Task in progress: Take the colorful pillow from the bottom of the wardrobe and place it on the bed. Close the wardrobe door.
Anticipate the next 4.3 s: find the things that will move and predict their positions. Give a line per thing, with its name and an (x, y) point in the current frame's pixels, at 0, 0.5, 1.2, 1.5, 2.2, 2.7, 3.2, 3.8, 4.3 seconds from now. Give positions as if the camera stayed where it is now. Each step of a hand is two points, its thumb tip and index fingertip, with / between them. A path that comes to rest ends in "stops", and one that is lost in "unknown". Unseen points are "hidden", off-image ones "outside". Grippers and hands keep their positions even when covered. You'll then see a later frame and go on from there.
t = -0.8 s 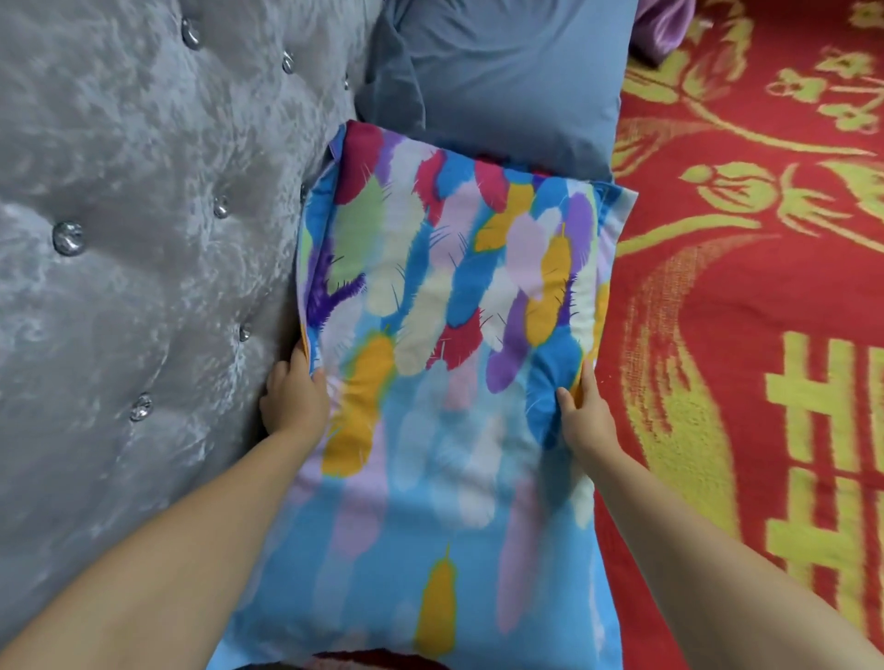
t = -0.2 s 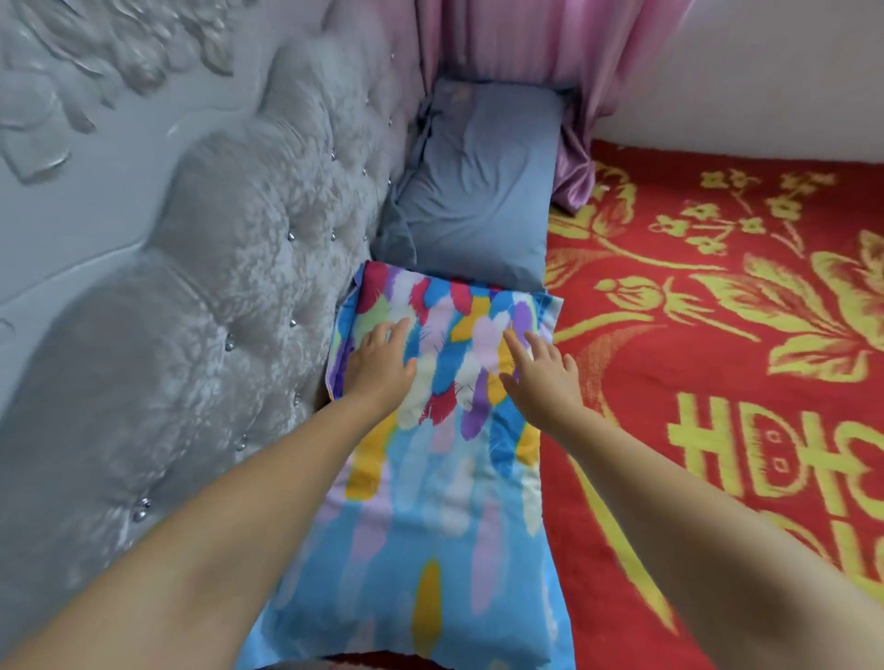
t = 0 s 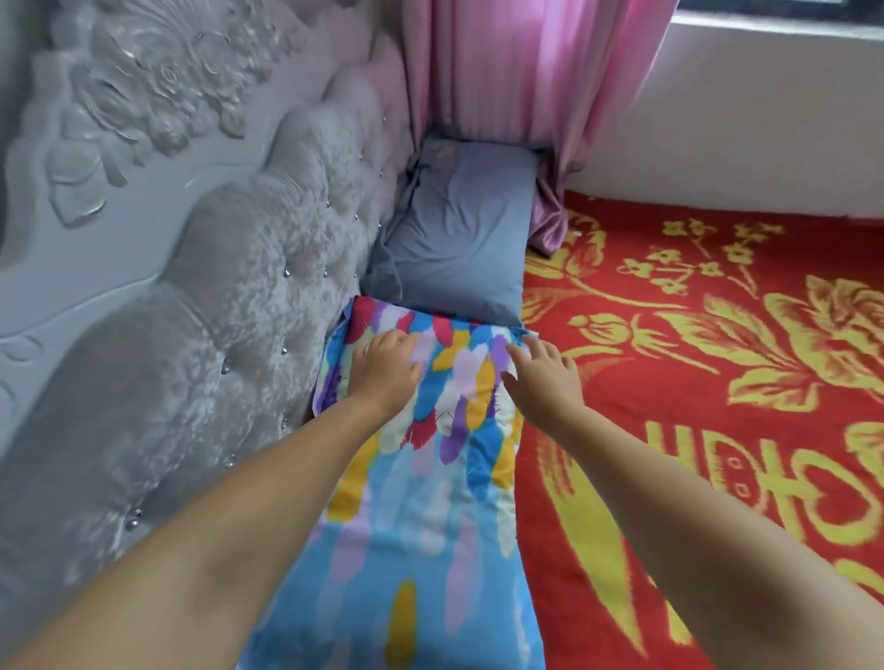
left hand: (417, 359)/(414, 333) (466, 440)/(447, 405) unknown
right hand: (505, 369)/(510, 342) (580, 401)/(571, 366) unknown

